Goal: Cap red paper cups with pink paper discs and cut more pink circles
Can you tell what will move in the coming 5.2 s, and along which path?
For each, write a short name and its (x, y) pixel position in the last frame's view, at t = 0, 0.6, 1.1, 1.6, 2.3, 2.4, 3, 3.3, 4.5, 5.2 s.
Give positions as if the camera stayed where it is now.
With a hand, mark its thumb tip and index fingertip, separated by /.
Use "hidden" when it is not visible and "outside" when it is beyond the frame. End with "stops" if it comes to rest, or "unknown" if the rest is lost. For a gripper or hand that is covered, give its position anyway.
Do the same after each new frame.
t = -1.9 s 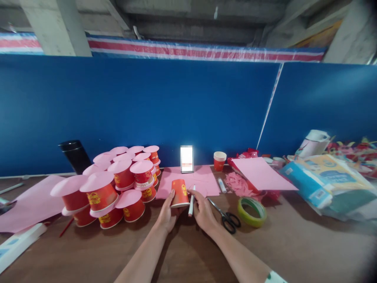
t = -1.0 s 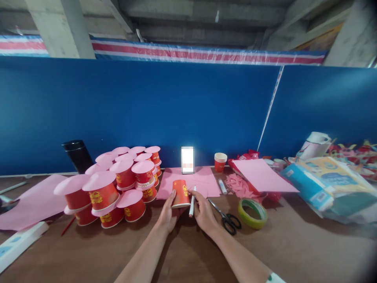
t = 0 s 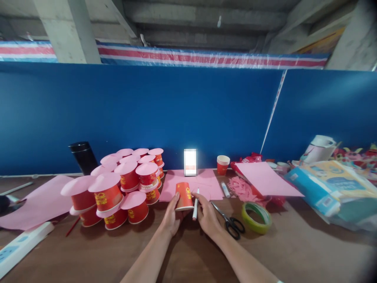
white marker pen: (196, 206) (195, 207) (194, 206) (194, 206) (194, 206) (194, 206) (199, 202) (209, 196) (206, 202) (203, 203)
left hand: (180, 194)/(187, 193) (179, 194)/(187, 192) (178, 193)/(186, 194) (177, 192)/(187, 193) (176, 191)/(187, 193) (176, 191)/(185, 192) (176, 192)/(184, 190) (174, 191)/(184, 190) (185, 197)/(183, 189) (178, 194)/(181, 188)
right hand: (196, 204)/(192, 193) (196, 205)/(192, 194) (195, 206)/(191, 194) (196, 208)/(191, 195) (195, 206)/(191, 195) (195, 206)/(192, 194) (198, 204)/(195, 192) (202, 198)/(200, 192) (201, 200)/(198, 190) (199, 202)/(196, 191)

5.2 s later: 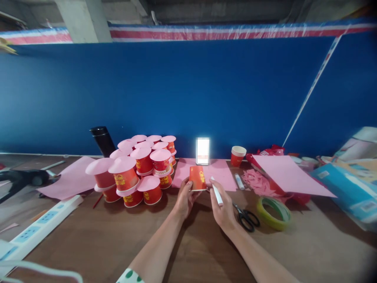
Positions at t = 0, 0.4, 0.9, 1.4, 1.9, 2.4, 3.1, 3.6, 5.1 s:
white marker pen: (217, 193) (220, 196) (216, 198) (212, 199) stops
right hand: (212, 191)/(209, 180) (214, 193)/(211, 183) (211, 196)/(207, 185) (208, 198)/(204, 186) (207, 199)/(203, 188) (209, 199)/(205, 189) stops

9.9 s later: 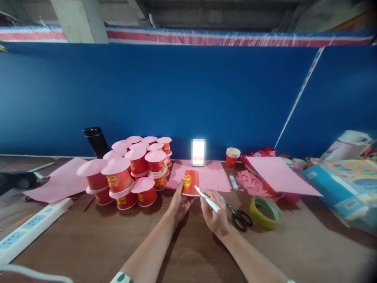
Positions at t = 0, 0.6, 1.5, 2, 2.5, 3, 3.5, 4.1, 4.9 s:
right hand: (204, 199)/(200, 191) (204, 199)/(200, 192) (205, 199)/(201, 195) (205, 199)/(202, 193) (205, 199)/(202, 194) (201, 206)/(197, 201) stops

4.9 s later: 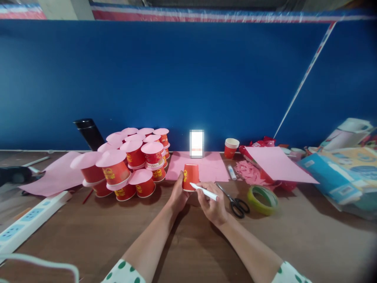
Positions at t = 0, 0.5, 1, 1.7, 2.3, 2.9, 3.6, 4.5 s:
white marker pen: (204, 191) (205, 190) (209, 188) (215, 184) (216, 182) (213, 186) (216, 183) (216, 183)
right hand: (200, 190)/(196, 188) (201, 189)/(197, 187) (204, 187)/(200, 186) (211, 181)/(207, 181) (213, 180)/(209, 180) (209, 184)/(205, 185) (211, 181)/(207, 179) (212, 180)/(208, 179)

